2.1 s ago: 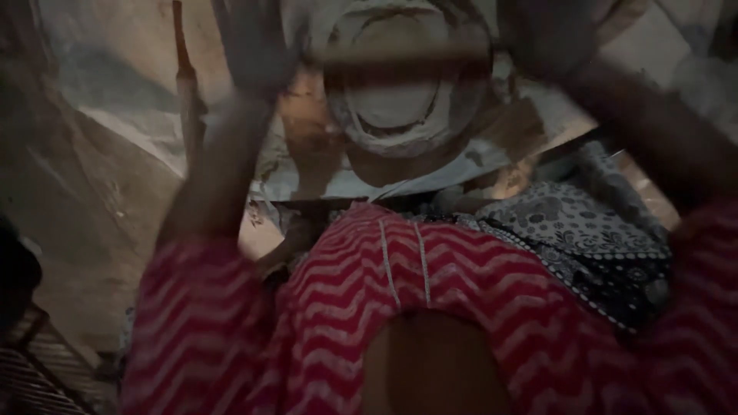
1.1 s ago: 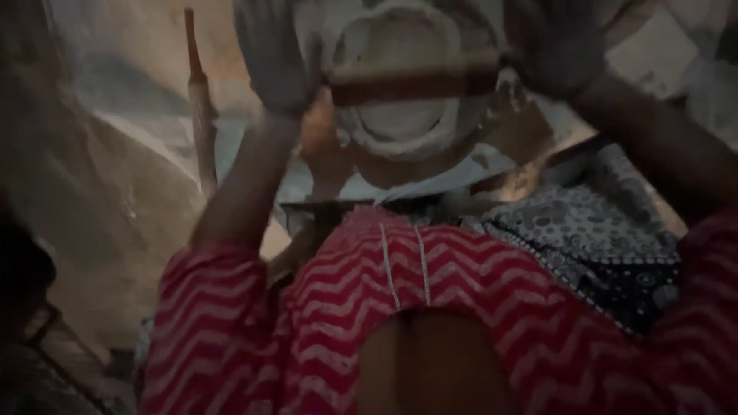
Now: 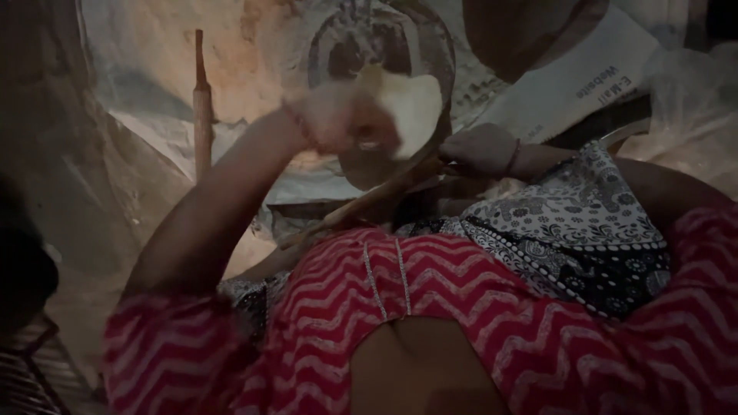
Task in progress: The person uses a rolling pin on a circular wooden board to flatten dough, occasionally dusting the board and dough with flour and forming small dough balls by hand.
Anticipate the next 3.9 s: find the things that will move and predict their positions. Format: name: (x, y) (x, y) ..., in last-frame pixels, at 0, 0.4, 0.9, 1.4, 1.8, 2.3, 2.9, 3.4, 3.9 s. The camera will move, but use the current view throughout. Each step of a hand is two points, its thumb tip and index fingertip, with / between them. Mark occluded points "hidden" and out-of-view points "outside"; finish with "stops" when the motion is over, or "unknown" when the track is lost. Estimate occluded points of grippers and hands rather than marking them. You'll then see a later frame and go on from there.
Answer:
light wooden rolling pin: (383, 194) (399, 188) (400, 158) (373, 87) (369, 83) (392, 145) (393, 168) (399, 168) hidden
yellow dough disc: (401, 110) (386, 122) (373, 116) (369, 103) (369, 103) (364, 88) (365, 70) (361, 88) (348, 91)
left hand: (357, 129)/(383, 131) (417, 141)/(429, 103) (367, 155)/(372, 115) unknown
right hand: (448, 169)/(448, 158) (453, 170)/(450, 161) (452, 157)/(457, 146) (464, 82)/(456, 37) (450, 94)/(446, 46) (455, 137)/(433, 122) (452, 146)/(432, 134) (455, 149)/(442, 137) unknown

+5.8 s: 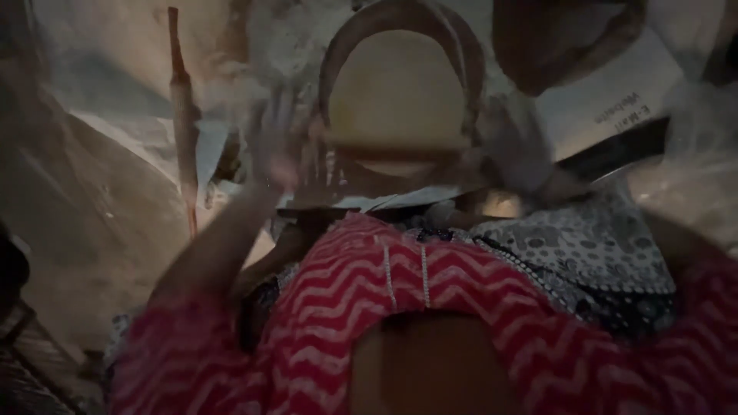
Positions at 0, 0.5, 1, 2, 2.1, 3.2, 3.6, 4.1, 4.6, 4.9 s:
light wooden rolling pin: (398, 139) (395, 132) (420, 176) (408, 49) (407, 78) (394, 38) (401, 151) (418, 168) (391, 39) (399, 142)
yellow dough disc: (395, 98) (395, 98) (405, 95) (403, 67) (403, 67) (403, 67) (382, 76) (403, 82) (399, 71) (399, 71)
left hand: (310, 117)/(305, 73) (318, 118)/(295, 64) (439, 90)/(423, 37) (323, 24)/outside (331, 52)/outside (288, 28)/outside (376, 143)/(394, 99) (417, 102)/(408, 49) (274, 13)/(266, 1) (334, 124)/(319, 77)
right hand: (490, 104)/(491, 58) (481, 152)/(470, 116) (474, 165)/(468, 151) (495, 71)/(500, 8) (491, 94)/(496, 35) (512, 20)/outside (477, 146)/(468, 133) (479, 146)/(469, 129) (493, 59)/(494, 13) (483, 150)/(463, 126)

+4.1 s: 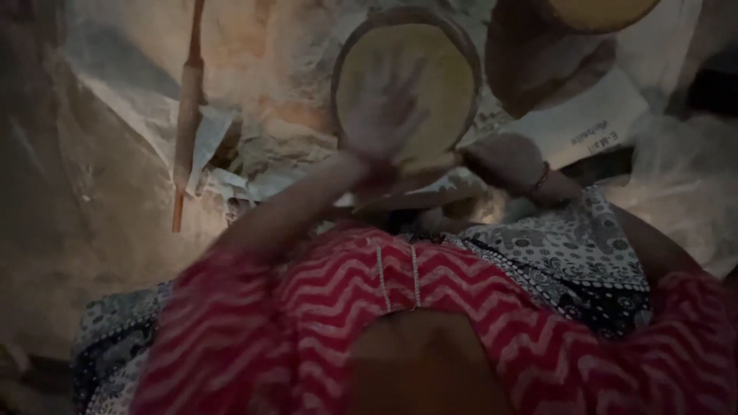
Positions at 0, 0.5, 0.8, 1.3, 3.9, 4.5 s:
light wooden rolling pin: (409, 180) (394, 55) (394, 153) hidden hidden hidden
yellow dough disc: (406, 95) (402, 84) (402, 84) (434, 110) outside outside
left hand: (414, 115)/(409, 65) (282, 19)/(275, 6) (332, 130)/(321, 84) (405, 83)/(404, 57) (418, 72)/(423, 12) (405, 76)/(404, 25)
right hand: (469, 162)/(460, 146) (486, 82)/(490, 40) (473, 166)/(455, 142) (435, 103)/(427, 83) outside (547, 71)/(579, 37)

